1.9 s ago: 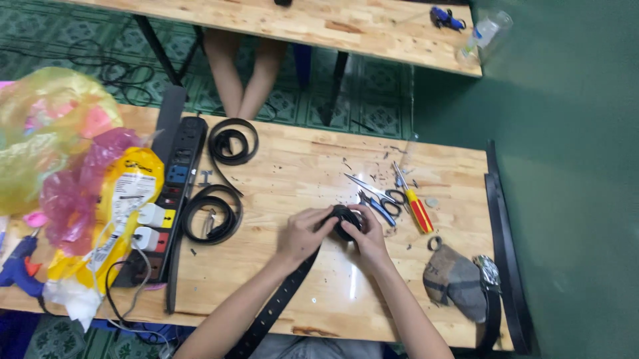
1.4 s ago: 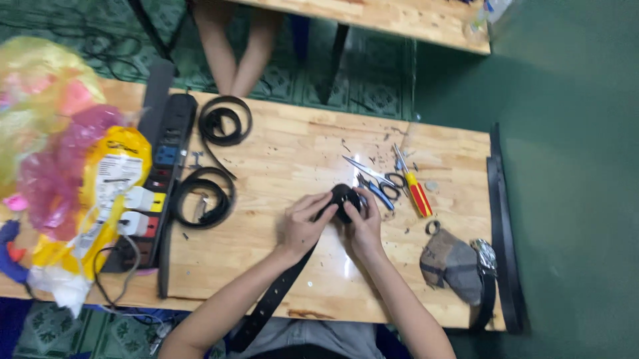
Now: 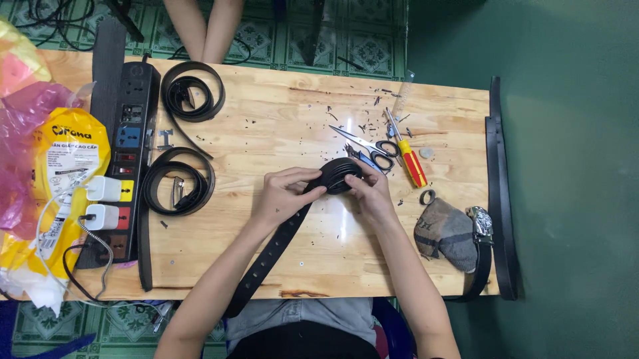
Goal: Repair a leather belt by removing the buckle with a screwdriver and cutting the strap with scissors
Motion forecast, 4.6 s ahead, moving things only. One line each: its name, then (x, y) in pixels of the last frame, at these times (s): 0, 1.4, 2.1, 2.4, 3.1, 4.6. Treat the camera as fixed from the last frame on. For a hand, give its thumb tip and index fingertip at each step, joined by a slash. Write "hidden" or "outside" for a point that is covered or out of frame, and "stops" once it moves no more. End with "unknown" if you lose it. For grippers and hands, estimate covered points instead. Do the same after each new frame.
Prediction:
right hand: (343, 176)/(346, 158) (333, 196)/(333, 173) (324, 185)/(331, 169) (326, 184)/(333, 171) (334, 177)/(344, 166) (341, 177)/(347, 154)

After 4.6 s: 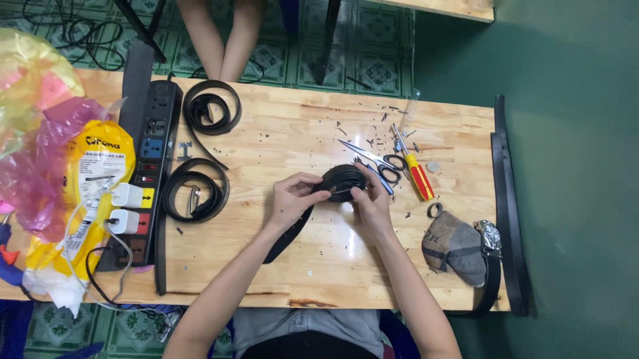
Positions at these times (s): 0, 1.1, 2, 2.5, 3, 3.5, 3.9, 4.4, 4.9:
black leather belt: (341, 183) (343, 200) (346, 198) (352, 193) (348, 192) (339, 192) (337, 190) (335, 187) (331, 187)
left hand: (330, 194)/(321, 178) (327, 194)/(325, 184) (317, 189)/(330, 180) (325, 196)/(328, 179) (329, 196)/(326, 177) (323, 192)/(319, 173) (321, 184)/(317, 173) stops
right hand: (350, 186)/(355, 165) (318, 217)/(342, 178) (328, 208)/(344, 182) (335, 198)/(357, 175) (330, 200)/(356, 175) (316, 235)/(353, 174) (306, 230)/(352, 174) (335, 203)/(349, 172) (310, 222)/(346, 174)

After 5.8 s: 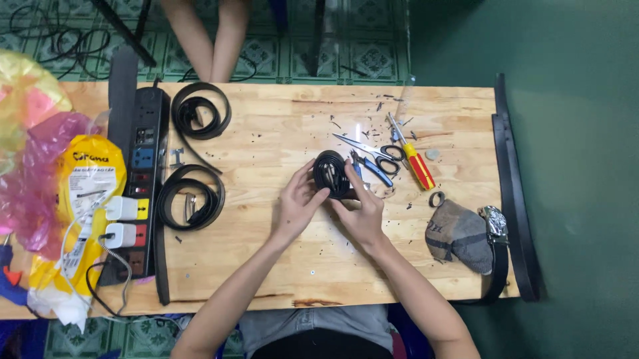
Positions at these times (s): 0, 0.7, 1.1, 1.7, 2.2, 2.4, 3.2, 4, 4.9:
black leather belt: (332, 174) (318, 168) (323, 176) (320, 174) (326, 180) (327, 182) (306, 183) (308, 182) (313, 184)
left hand: (329, 190)/(314, 160) (311, 179)/(302, 153) (313, 184)/(313, 160) (311, 183)/(310, 157) (315, 190)/(314, 160) (316, 193)/(315, 161) (314, 188)/(300, 160) (322, 194)/(304, 160) (326, 197)/(309, 161)
right hand: (330, 196)/(345, 166) (331, 195)/(335, 191) (341, 193)/(354, 175) (317, 203)/(338, 177) (320, 199)/(344, 170) (318, 200)/(344, 174) (321, 204)/(325, 180) (327, 196)/(320, 187) (332, 196)/(329, 195)

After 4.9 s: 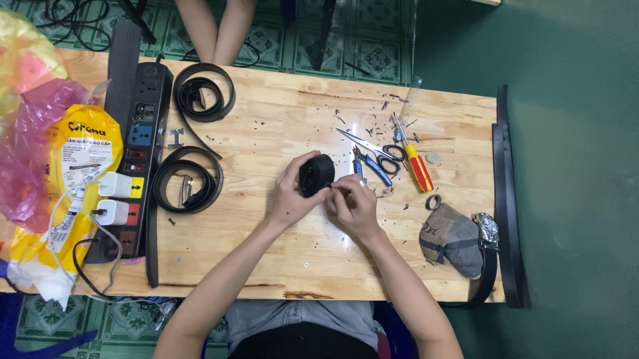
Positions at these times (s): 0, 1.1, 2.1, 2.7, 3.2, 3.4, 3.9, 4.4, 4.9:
black leather belt: (316, 175) (318, 185) (319, 188) (316, 184) (304, 174) (305, 176) (299, 170) stops
black-handled scissors: (372, 148) (372, 148) (372, 148) (372, 148) (373, 151) (377, 151) (370, 145) (325, 180) (320, 182)
left hand: (329, 188)/(316, 151) (328, 196)/(326, 164) (332, 204)/(331, 172) (327, 198)/(324, 167) (313, 179)/(309, 150) (315, 179)/(314, 154) (305, 167)/(308, 162) (304, 167)/(308, 167) (301, 168)/(305, 168)
right hand: (335, 188)/(332, 187) (316, 207)/(328, 186) (335, 193)/(337, 185) (355, 181)/(352, 176) (393, 169)/(391, 159) (391, 173)/(395, 159) (365, 171)/(364, 167) (328, 200)/(338, 186) (327, 202)/(338, 189)

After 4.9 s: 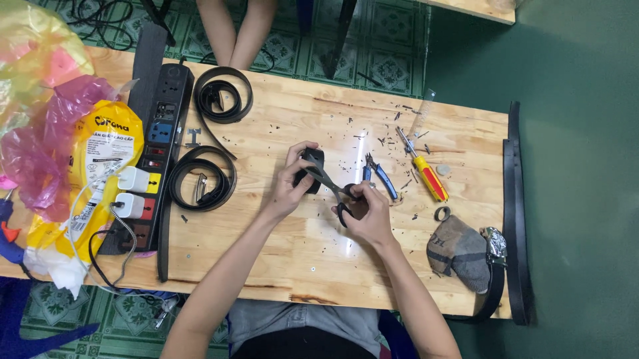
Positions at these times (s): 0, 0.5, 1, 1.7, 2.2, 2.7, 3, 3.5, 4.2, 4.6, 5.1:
left hand: (315, 172)/(319, 172) (316, 172)/(322, 172) (318, 172)/(322, 172) (318, 173)/(323, 171) (317, 172)/(322, 171) (317, 172)/(320, 171) (315, 172)/(319, 172) (317, 173)/(320, 174) (324, 178)/(327, 176) (322, 177)/(326, 177) (327, 181)/(330, 179)

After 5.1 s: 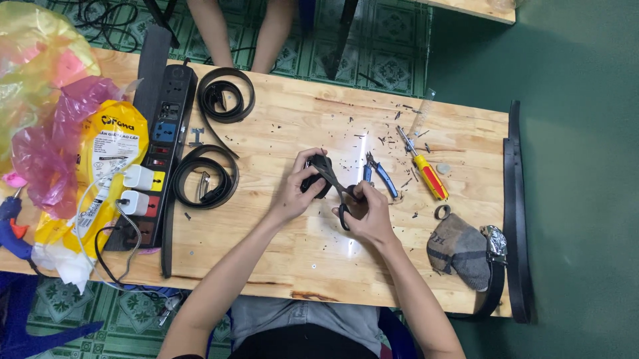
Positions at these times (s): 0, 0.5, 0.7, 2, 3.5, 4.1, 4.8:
black-handled scissors: (338, 186) (343, 186) (355, 181) (341, 190) (341, 196) (340, 195) (347, 195)
right hand: (340, 210)/(353, 201) (347, 209)/(355, 200) (346, 197)/(355, 194) (326, 217)/(348, 209) (327, 224)/(349, 215) (326, 221)/(347, 216) (330, 221)/(340, 207)

